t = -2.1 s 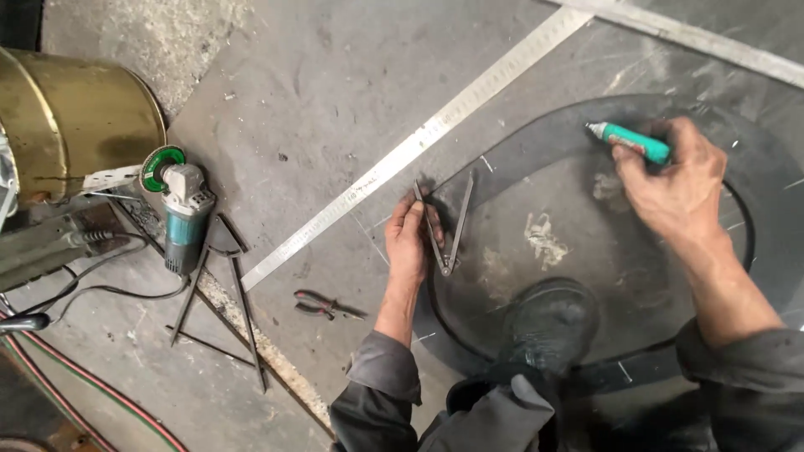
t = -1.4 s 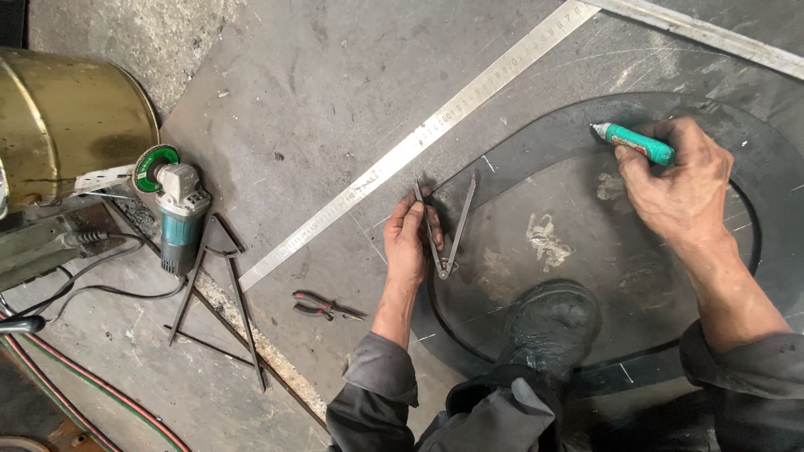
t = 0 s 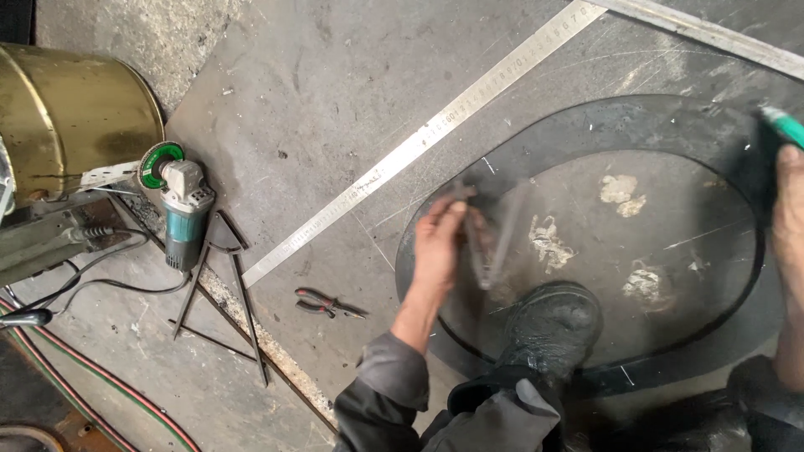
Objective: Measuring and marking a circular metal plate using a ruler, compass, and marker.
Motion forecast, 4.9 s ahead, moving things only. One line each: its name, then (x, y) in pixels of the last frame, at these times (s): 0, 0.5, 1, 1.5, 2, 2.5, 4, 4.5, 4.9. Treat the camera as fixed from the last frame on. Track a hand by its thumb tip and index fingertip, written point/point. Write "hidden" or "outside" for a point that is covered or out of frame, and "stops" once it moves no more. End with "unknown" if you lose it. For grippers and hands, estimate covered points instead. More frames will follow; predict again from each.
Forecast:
small metal divider compass: (491, 242) (591, 211) (592, 210) (595, 210) (595, 209) (596, 208) (601, 202) (531, 226) (441, 252)
left hand: (457, 204)/(469, 192) (545, 181)/(556, 173) (545, 183)/(554, 177) (546, 182)/(556, 176) (545, 181)/(555, 176) (548, 179)/(558, 173) (548, 174)/(564, 166) (491, 200)/(501, 184) (406, 234)/(413, 218)
right hand: (764, 155)/(757, 156) (609, 186)/(620, 174) (609, 182)/(619, 170) (611, 181)/(621, 170) (608, 177)/(617, 167) (609, 174)/(619, 166) (611, 163)/(625, 158) (712, 161)/(731, 152) unknown

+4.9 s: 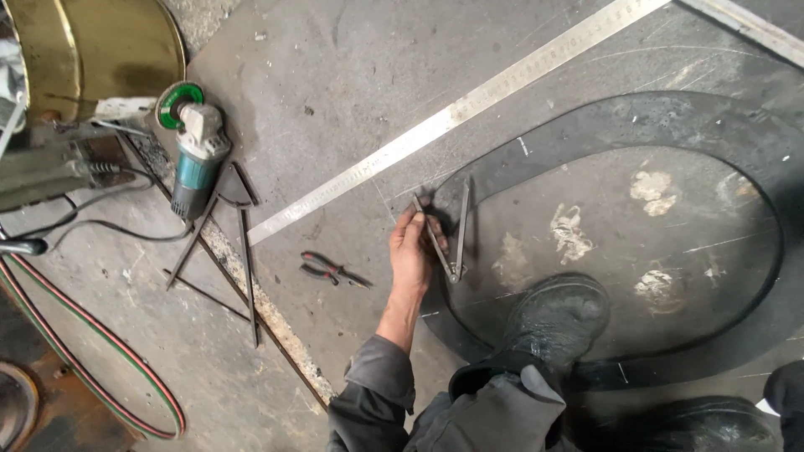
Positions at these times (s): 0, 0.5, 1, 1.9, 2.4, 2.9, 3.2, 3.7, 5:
small metal divider compass: (450, 239) (455, 235) (457, 237) (461, 237) (461, 236) (526, 235) (574, 209) (581, 204) (585, 199)
green marker pen with white tip: hidden (600, 158) (603, 158) (607, 154) (610, 154) (756, 186) stops
left hand: (417, 215)/(426, 200) (423, 210)/(432, 194) (427, 210)/(437, 196) (432, 208)/(441, 194) (431, 208)/(441, 194) (485, 204)/(497, 191) (526, 187)/(538, 176) (531, 181)/(545, 172) (533, 175)/(552, 168)

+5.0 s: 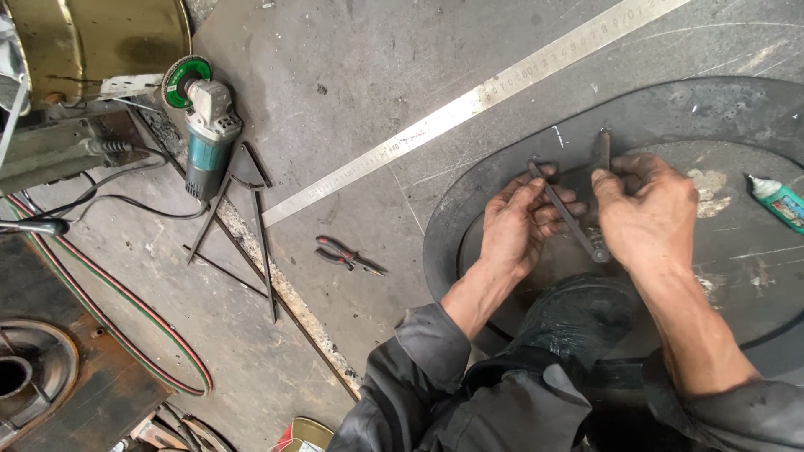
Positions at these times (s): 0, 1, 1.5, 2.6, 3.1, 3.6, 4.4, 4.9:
small metal divider compass: (585, 208) (459, 252) (448, 259) (448, 262) (451, 267) (412, 389) outside (391, 412)
green marker pen with white tip: (779, 202) (760, 198) (537, 190) (539, 189) hidden hidden outside (582, 416)
left hand: (532, 180)/(552, 172) (434, 228)/(445, 214) (417, 232)/(429, 220) (420, 233)/(434, 221) (421, 241)/(433, 227) (384, 383)/(386, 354) (418, 440)/(428, 431) (376, 408)/(390, 394)
right hand: (602, 173)/(616, 167) (747, 222)/(770, 208) (543, 193)/(547, 177) (544, 194)/(551, 177) unknown

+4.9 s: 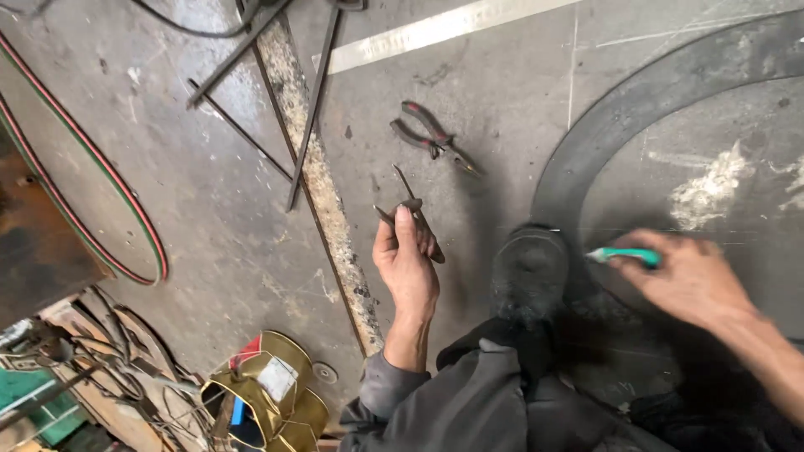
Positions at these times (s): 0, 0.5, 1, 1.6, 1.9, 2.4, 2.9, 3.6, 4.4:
small metal divider compass: (415, 223) (425, 208) (446, 191) (474, 182) (619, 172) (695, 123) (692, 122) (699, 123) (714, 121)
green marker pen with white tip: (626, 256) (577, 225) (560, 251) (621, 217) (731, 163) (760, 97) (756, 93) (765, 89) (788, 73)
left hand: (400, 213)/(417, 206) (393, 196)/(415, 176) (396, 189)/(417, 166) (421, 172)/(450, 154) (560, 130)/(601, 129) (646, 84)/(660, 89) (642, 89)/(652, 94) (646, 90)/(655, 94) (656, 87)/(670, 90)
right hand: (599, 256)/(601, 243) (561, 227)/(563, 217) (551, 253)/(550, 240) (600, 226)/(610, 212) (705, 155)/(705, 152) (722, 86)/(727, 78) (719, 83)/(724, 70) (724, 81)/(727, 69) (741, 71)/(743, 79)

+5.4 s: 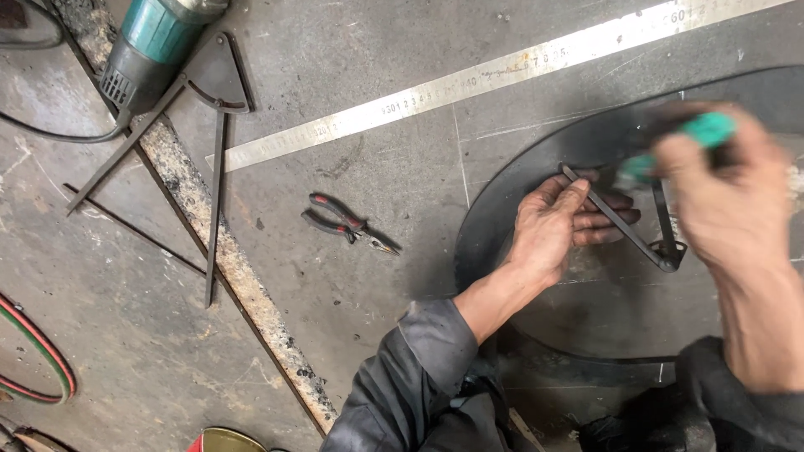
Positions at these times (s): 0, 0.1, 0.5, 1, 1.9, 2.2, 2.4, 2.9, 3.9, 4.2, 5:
small metal divider compass: (638, 220) (634, 224) (633, 225) (635, 225) (637, 225) (636, 226) (633, 228) (610, 328) (577, 347) (575, 342) (595, 209)
green marker pen with white tip: (681, 146) (628, 149) (605, 141) (601, 137) (602, 137) (597, 140) (593, 146) (613, 143) (637, 127) (639, 125) (627, 166)
left hand: (580, 181)/(594, 181) (579, 181)/(595, 181) (578, 181)/(600, 182) (578, 182)/(598, 186) (581, 183)/(601, 187) (581, 184)/(597, 188) (582, 186)/(597, 190) (573, 277)/(588, 277) (539, 302)/(560, 300) (538, 299)/(558, 298) (536, 193)/(554, 188)
right hand: (693, 132)/(691, 132) (633, 138)/(638, 126) (587, 156)/(599, 145) (583, 156)/(595, 145) (584, 156)/(595, 143) (579, 158)/(588, 145) (574, 160)/(583, 144) (589, 161)/(594, 143) (611, 140)/(619, 124) (616, 140)/(624, 124) (590, 175)/(607, 163)

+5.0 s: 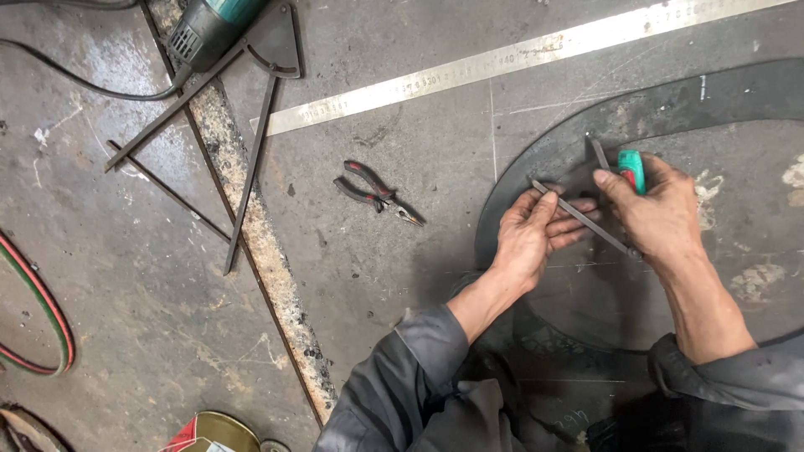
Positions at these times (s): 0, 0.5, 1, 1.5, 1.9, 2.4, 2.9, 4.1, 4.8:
small metal divider compass: (601, 211) (598, 206) (598, 205) (598, 205) (600, 205) (604, 205) (605, 297) (587, 361) (531, 313)
green marker pen with white tip: (632, 172) (630, 168) (629, 168) (631, 162) (632, 159) (633, 157) (721, 134) (570, 169) (716, 173)
left hand: (547, 193)/(563, 190) (546, 189)/(561, 187) (545, 190)/(562, 187) (548, 188)/(564, 185) (549, 187)/(565, 185) (552, 190)/(569, 187) (558, 253)/(573, 248) (571, 317)/(583, 320) (495, 287)/(514, 283)
right hand: (598, 177)/(613, 170) (596, 171)/(608, 171) (597, 172)/(609, 168) (598, 168)/(610, 162) (600, 168)/(614, 161) (600, 168)/(623, 157) (648, 145)/(656, 149) (552, 178)/(558, 165) (693, 180)/(702, 163)

